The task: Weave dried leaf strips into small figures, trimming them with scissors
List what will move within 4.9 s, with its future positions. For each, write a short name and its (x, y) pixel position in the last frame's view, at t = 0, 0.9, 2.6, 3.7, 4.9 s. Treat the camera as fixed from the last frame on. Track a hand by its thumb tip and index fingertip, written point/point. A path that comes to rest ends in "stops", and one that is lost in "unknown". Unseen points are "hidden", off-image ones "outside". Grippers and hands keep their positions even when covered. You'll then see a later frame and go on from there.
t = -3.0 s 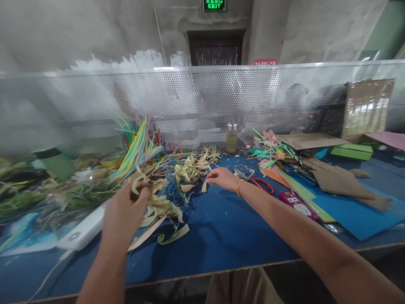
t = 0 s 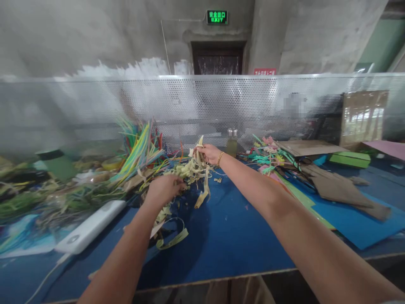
tangled pile of dried leaf strips: (193, 171) (192, 180) (192, 172) (194, 174) (191, 177)
right hand: (197, 150)/(195, 150) (193, 160)/(191, 156) (201, 181)/(201, 190) (223, 163)/(221, 166) (226, 175)/(220, 181)

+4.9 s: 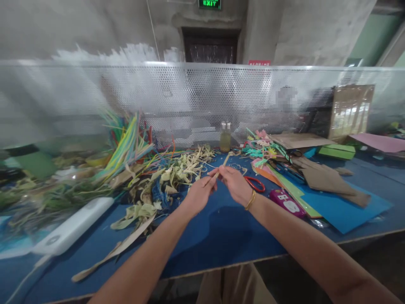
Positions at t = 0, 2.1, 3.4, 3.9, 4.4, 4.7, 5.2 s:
tangled pile of dried leaf strips: (180, 171) hidden (187, 167) (190, 167) (196, 166) stops
small bunch of pale leaf strips: (222, 167) (234, 160) (229, 167) (237, 163) (235, 162) (232, 164) (238, 166)
right hand: (218, 168)/(211, 175) (228, 162)/(224, 167) (222, 167)/(222, 172) (226, 165)/(224, 168) (228, 163)/(223, 168) (223, 165)/(222, 172) (234, 159)/(227, 163)

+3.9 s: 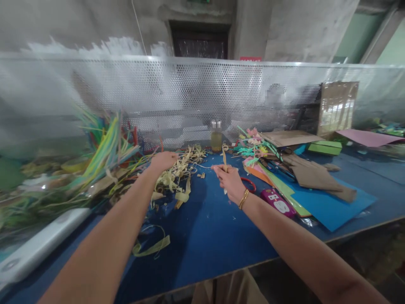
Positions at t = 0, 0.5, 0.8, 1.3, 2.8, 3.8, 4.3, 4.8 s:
small bunch of pale leaf strips: (225, 165) (223, 164) (220, 166) (227, 168) (224, 172) (220, 172) (218, 175) (216, 175)
right hand: (214, 167)/(213, 171) (216, 165)/(212, 171) (211, 168)/(210, 175) (223, 161)/(216, 164) (213, 169)/(210, 174) (214, 169)/(215, 172) (213, 173)/(214, 174) (207, 176)/(207, 179)

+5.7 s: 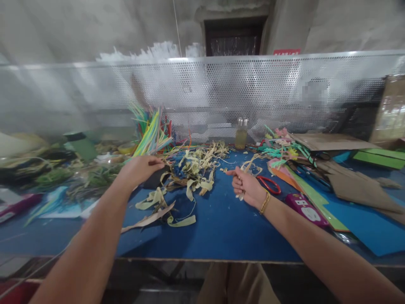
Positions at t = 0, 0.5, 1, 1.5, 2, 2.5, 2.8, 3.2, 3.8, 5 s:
small bunch of pale leaf strips: (243, 171) (244, 171) (244, 171) (234, 174) (245, 170) (247, 170) (246, 170) (243, 174) (247, 172) (251, 168)
tapered pale green leaf strip: (149, 201) (149, 201) (174, 199) (204, 196) (214, 176) (211, 170) (218, 183) (232, 189) hidden (240, 171)
left hand: (166, 166)/(164, 165) (170, 177)/(167, 178) unknown
right hand: (235, 167)/(229, 174) (233, 169)/(229, 176) (233, 169)/(228, 176) (221, 183)/(218, 183) (232, 170)/(239, 180) (235, 167)/(242, 177) (236, 169)/(244, 177) (234, 167)/(241, 177) (242, 160)/(236, 169) (247, 158)/(243, 166)

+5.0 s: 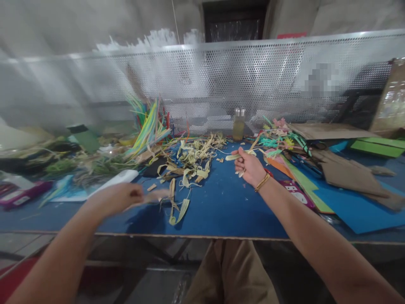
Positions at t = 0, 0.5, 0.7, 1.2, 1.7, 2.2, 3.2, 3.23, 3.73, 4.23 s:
tangled pile of dried leaf strips: (195, 158) (195, 158) (195, 158) (195, 158) (195, 158) (195, 158) (195, 158) (195, 158) (204, 154) (200, 153)
small bunch of pale leaf strips: (242, 155) (241, 155) (242, 155) (241, 159) (240, 159) (232, 154) (242, 153) (241, 153) (237, 154) (234, 156)
long tan dried leaf: hidden (166, 168) (166, 172) (138, 188) stops
tapered pale green leaf strip: (232, 158) (229, 158) (229, 159) (236, 168) (234, 167) hidden hidden hidden hidden hidden
right hand: (239, 146)/(235, 154) (236, 148)/(233, 155) (236, 148)/(233, 156) (236, 147)/(238, 161) (235, 151)/(233, 160) (219, 162)/(219, 158) (234, 153)/(237, 154) (234, 153)/(236, 154) (230, 157)/(232, 156) (228, 160)/(229, 159)

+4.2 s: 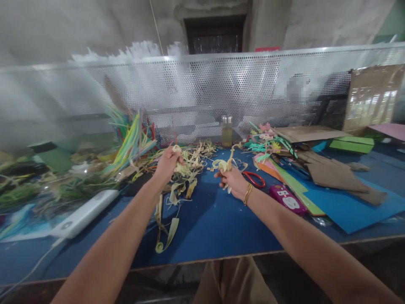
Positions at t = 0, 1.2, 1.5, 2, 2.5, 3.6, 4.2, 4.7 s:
tangled pile of dried leaf strips: (187, 167) (161, 169) (171, 167) (184, 165) (175, 165) (168, 165) stops
small bunch of pale leaf strips: (224, 165) (209, 174) (194, 171) (224, 155) (235, 144) (216, 165) (214, 162) (220, 161)
left hand: (183, 153)/(181, 155) (138, 142)/(141, 149) (190, 157)/(194, 161) (192, 178)/(196, 173) (174, 172)/(174, 171) (200, 163)/(200, 171) (179, 149)/(181, 160) (199, 158)/(193, 169)
right hand: (218, 170)/(219, 169) (204, 166)/(205, 159) (182, 170)/(188, 175) (234, 151)/(230, 153) (246, 149)/(241, 146) (222, 168)/(220, 167) (219, 157)/(224, 166) (223, 152)/(225, 165)

